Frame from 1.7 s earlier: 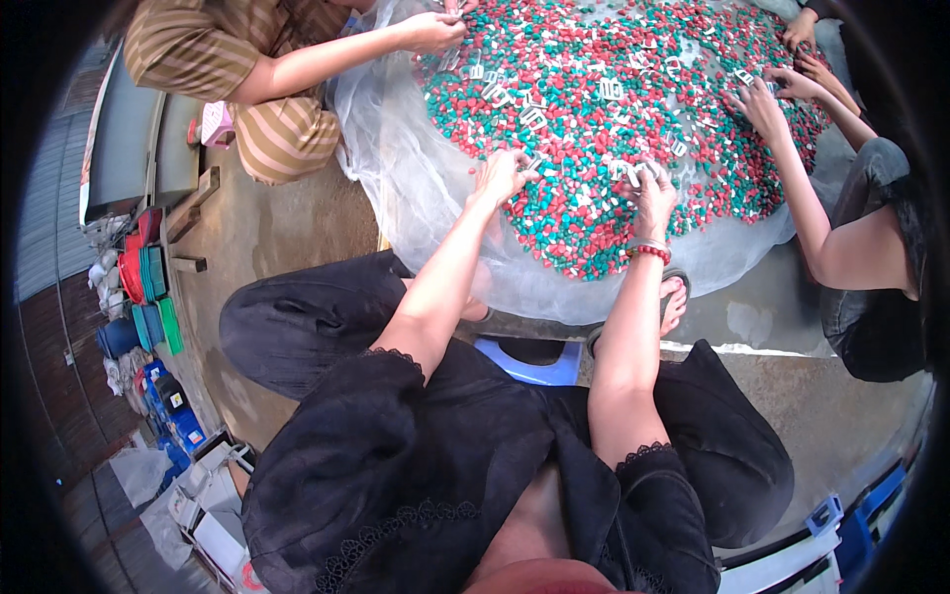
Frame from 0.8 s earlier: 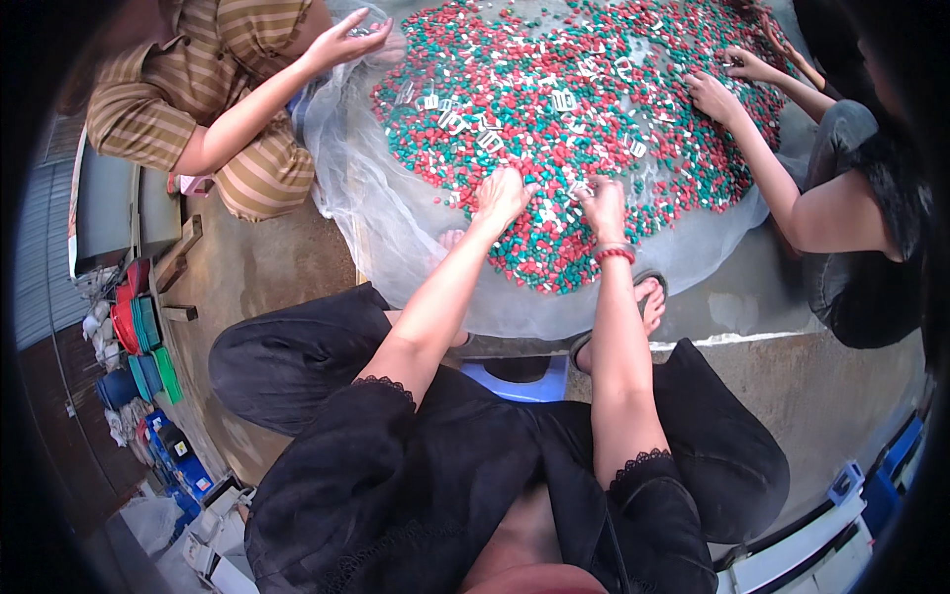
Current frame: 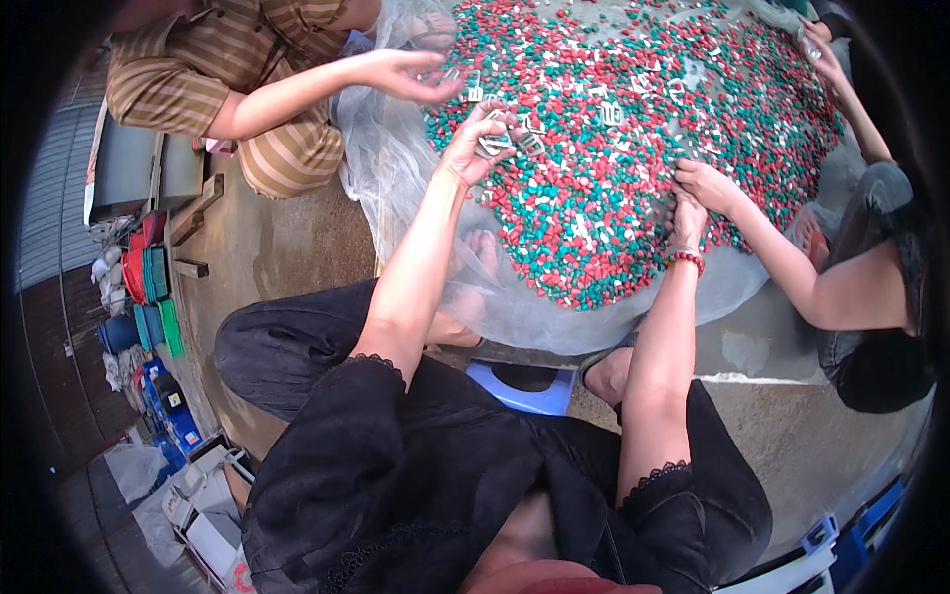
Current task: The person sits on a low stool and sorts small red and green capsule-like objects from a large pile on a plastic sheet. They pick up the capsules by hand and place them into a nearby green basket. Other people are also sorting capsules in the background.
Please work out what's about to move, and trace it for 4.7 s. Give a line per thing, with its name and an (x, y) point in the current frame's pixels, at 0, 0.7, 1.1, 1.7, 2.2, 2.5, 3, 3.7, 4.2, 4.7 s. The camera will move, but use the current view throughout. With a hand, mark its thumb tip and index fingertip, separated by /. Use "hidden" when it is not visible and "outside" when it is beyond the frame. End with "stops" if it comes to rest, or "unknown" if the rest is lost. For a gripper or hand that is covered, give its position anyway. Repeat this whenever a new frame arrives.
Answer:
handful of silver metal buckles: (497, 141) (603, 210) (637, 223) (696, 249) (653, 252) (633, 207) (623, 230) (629, 207) (624, 208) (606, 223)
left hand: (505, 125)/(503, 111) (602, 183)/(610, 162) (544, 152)/(540, 117) (610, 171)/(614, 155) (622, 197)/(608, 171) (627, 182)/(629, 182) (621, 203)/(634, 199) (597, 173)/(617, 153) (609, 182)/(620, 171) (590, 198)/(609, 172)
right hand: (679, 189)/(672, 185) (637, 190)/(609, 177) (656, 209)/(647, 195) (718, 249)/(715, 234) (656, 230)/(664, 227) (641, 209)/(645, 213) (633, 215)/(628, 211) (631, 212)/(623, 209) (640, 200)/(628, 203) (615, 204)/(601, 197)

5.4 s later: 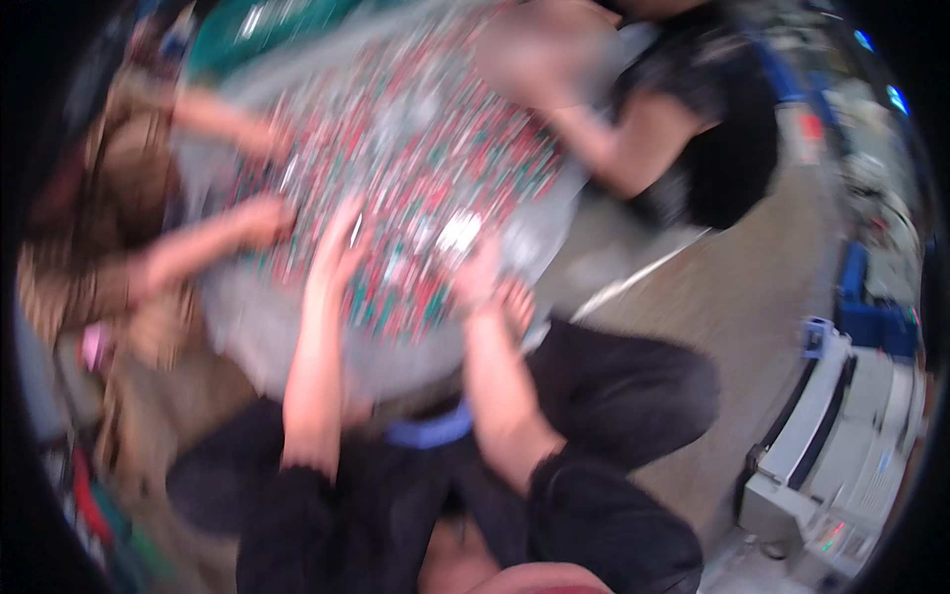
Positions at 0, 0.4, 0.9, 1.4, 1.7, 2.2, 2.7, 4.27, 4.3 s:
handful of silver metal buckles: (462, 236) (499, 231) (490, 230) (482, 229) (432, 223) outside hidden hidden hidden
left hand: (357, 200)/(363, 192) (447, 229)/(432, 207) (395, 200)/(393, 185) (393, 209)/(395, 199) (402, 204)/(433, 197) (276, 17)/(306, 1) (421, 196)/(418, 163) (458, 167)/(460, 141) (447, 161)/(450, 135)
right hand: (489, 218)/(470, 209) (503, 210)/(500, 209) (426, 250)/(423, 242) (507, 207)/(481, 194) (446, 197)/(436, 190) (524, 160)/(510, 147) (573, 184)/(558, 170) (520, 175)/(523, 165) (517, 173)/(520, 163)

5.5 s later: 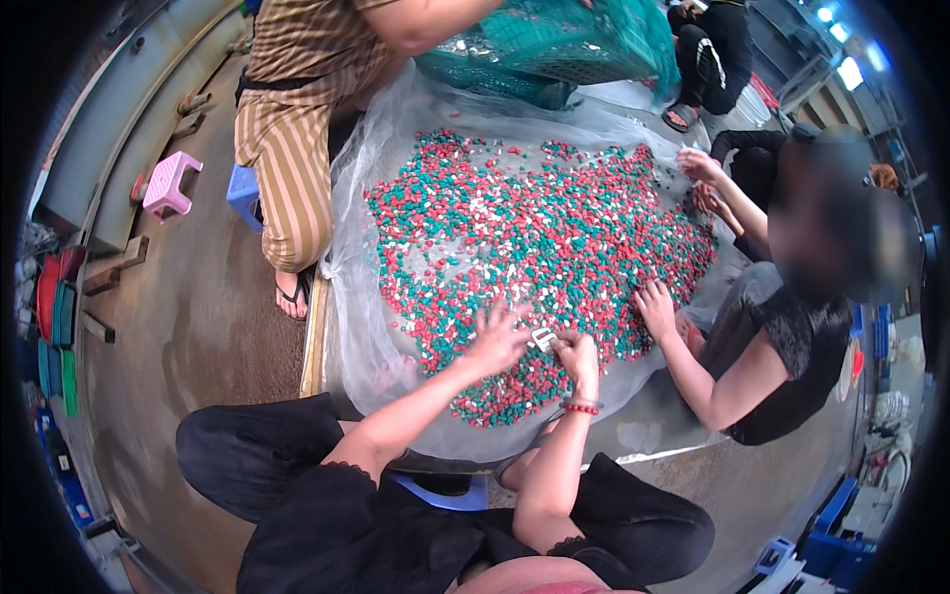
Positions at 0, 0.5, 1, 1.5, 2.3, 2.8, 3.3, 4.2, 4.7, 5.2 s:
translucent white mesh sheet with red and green pellets: (520, 260) (520, 260) (520, 260) (520, 260) (520, 260) (520, 260) (520, 260) (564, 265) (527, 280) (535, 260)
single silver metal buckle: (543, 339) (543, 320) (499, 359) (477, 353) (465, 381) hidden hidden hidden hidden hidden
left hand: (518, 349)/(533, 329) (439, 321)/(427, 296) (436, 307)/(426, 281) (426, 317)/(422, 299) (422, 322)/(419, 298) (423, 324)/(420, 298) (357, 270)/(326, 250) (406, 141)/(407, 127) (296, 303)/(307, 236) (383, 486)/(388, 466)
right hand: (552, 341)/(552, 337) (539, 336)/(546, 338) (501, 357)/(493, 354) (479, 353)/(478, 341) (467, 377)/(466, 376) (568, 120)/(579, 119) (621, 294)/(617, 282) (445, 425)/(427, 397) (438, 448)/(376, 424) (406, 346)/(384, 348)

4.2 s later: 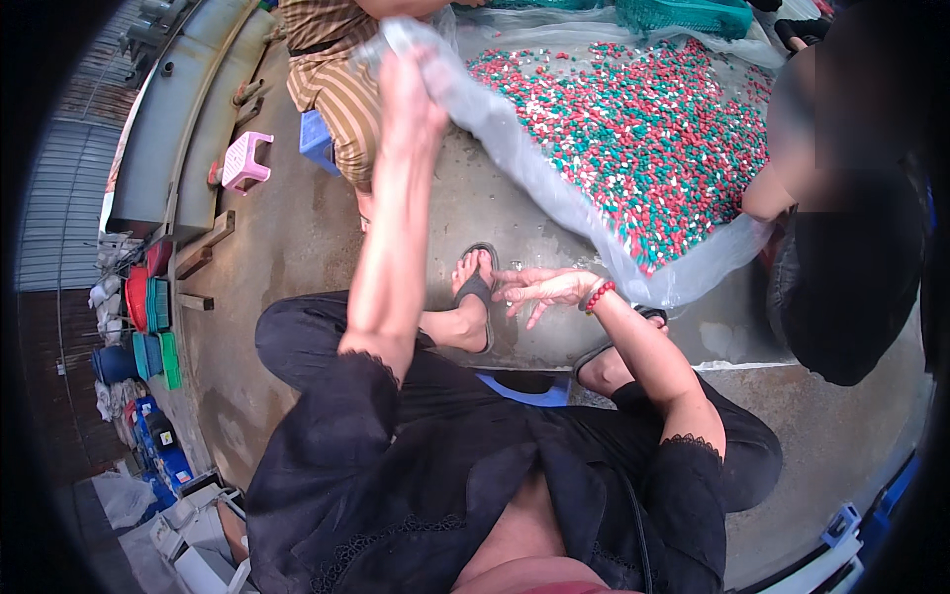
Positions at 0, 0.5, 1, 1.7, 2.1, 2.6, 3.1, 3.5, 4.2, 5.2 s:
translucent white mesh sheet with red and green pellets: (623, 148) (581, 150) (590, 142) (607, 141) (622, 131) (623, 134) (586, 112) (591, 150) (582, 141) (832, 148)
left hand: (421, 46)/(421, 37) (339, 169)/(347, 124) (436, 352)/(445, 334) (523, 105)/(520, 103) (514, 135)/(515, 130) outside (473, 54)/(453, 12) (467, 87)/(461, 51) (468, 91)/(481, 72) (476, 184)/(504, 170)
right hand: (507, 299)/(496, 282) (491, 313)/(441, 302) (469, 230)/(451, 235) (437, 299)/(442, 299) (450, 295)/(461, 281) (457, 302)/(462, 294) (491, 276)/(486, 266) (519, 344)/(519, 339) (624, 274)/(613, 268) (706, 459)/(708, 392)

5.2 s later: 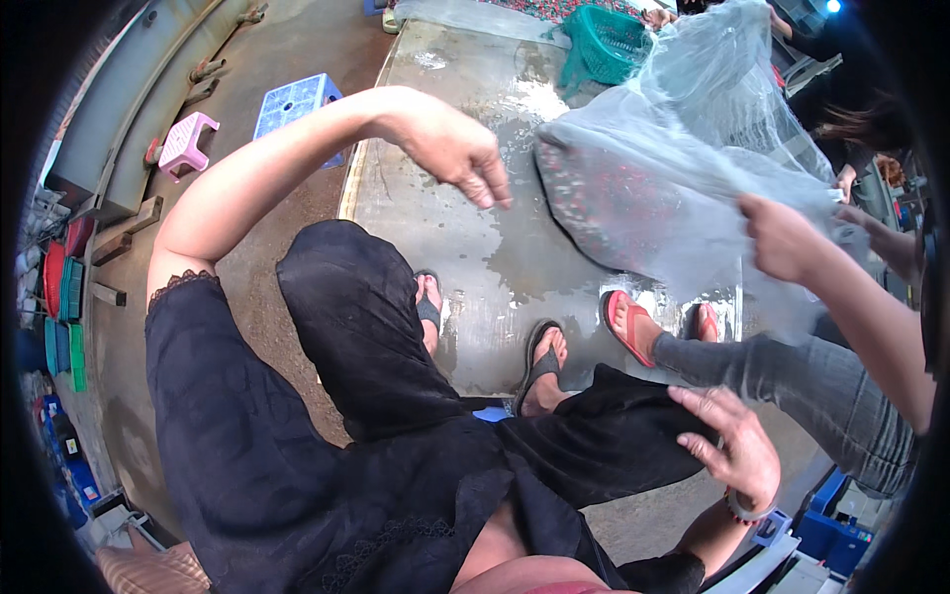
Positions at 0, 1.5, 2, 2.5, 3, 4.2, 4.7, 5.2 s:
left hand: (488, 210)/(504, 203) (550, 230)/(533, 216) (553, 248)/(533, 214) (554, 236)/(544, 203) (546, 234)/(541, 217) (504, 272)/(538, 262) (476, 244)/(502, 228) (466, 257)/(485, 244)
right hand: (681, 444)/(678, 391) (466, 178)/(458, 168) (481, 159)/(468, 144) (493, 145)/(489, 122) (486, 147)/(480, 119) (607, 323)/(598, 276) (648, 334)/(632, 301) (644, 325)/(627, 293)

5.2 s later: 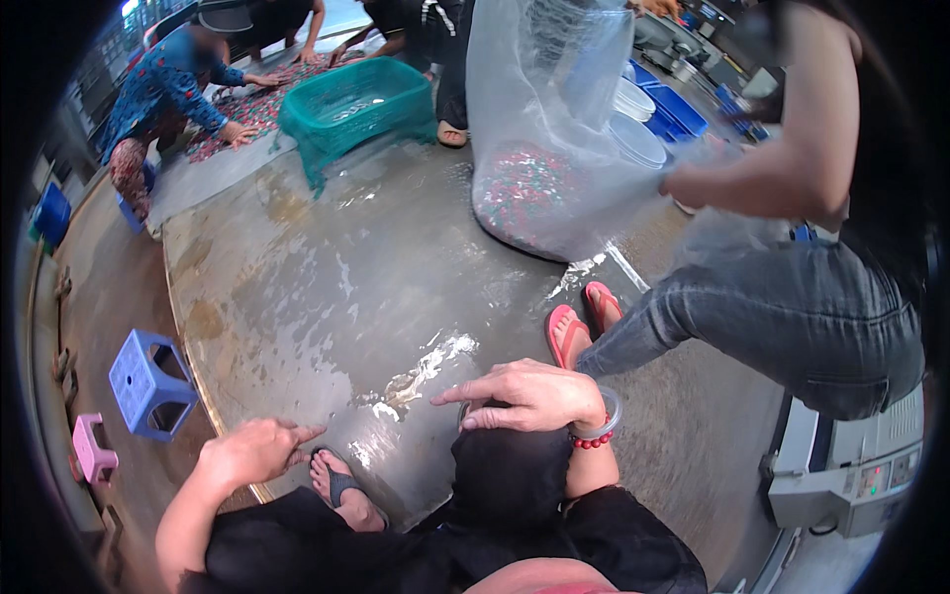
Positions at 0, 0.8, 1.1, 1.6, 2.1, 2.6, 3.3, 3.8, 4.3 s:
left hand: (306, 460)/(314, 430) (305, 464)/(319, 430) (307, 454)/(321, 423) (311, 451)/(327, 423) (329, 455)/(339, 424) (372, 439)/(354, 420) (340, 448)/(346, 422) stops
right hand: (471, 424)/(441, 397) (448, 409)/(428, 390) (442, 405)/(423, 387) (443, 402)/(415, 384) (452, 398)/(425, 382) (446, 394)/(424, 381) (456, 394)/(432, 380) (451, 393)/(428, 378) (489, 384)/(465, 370)

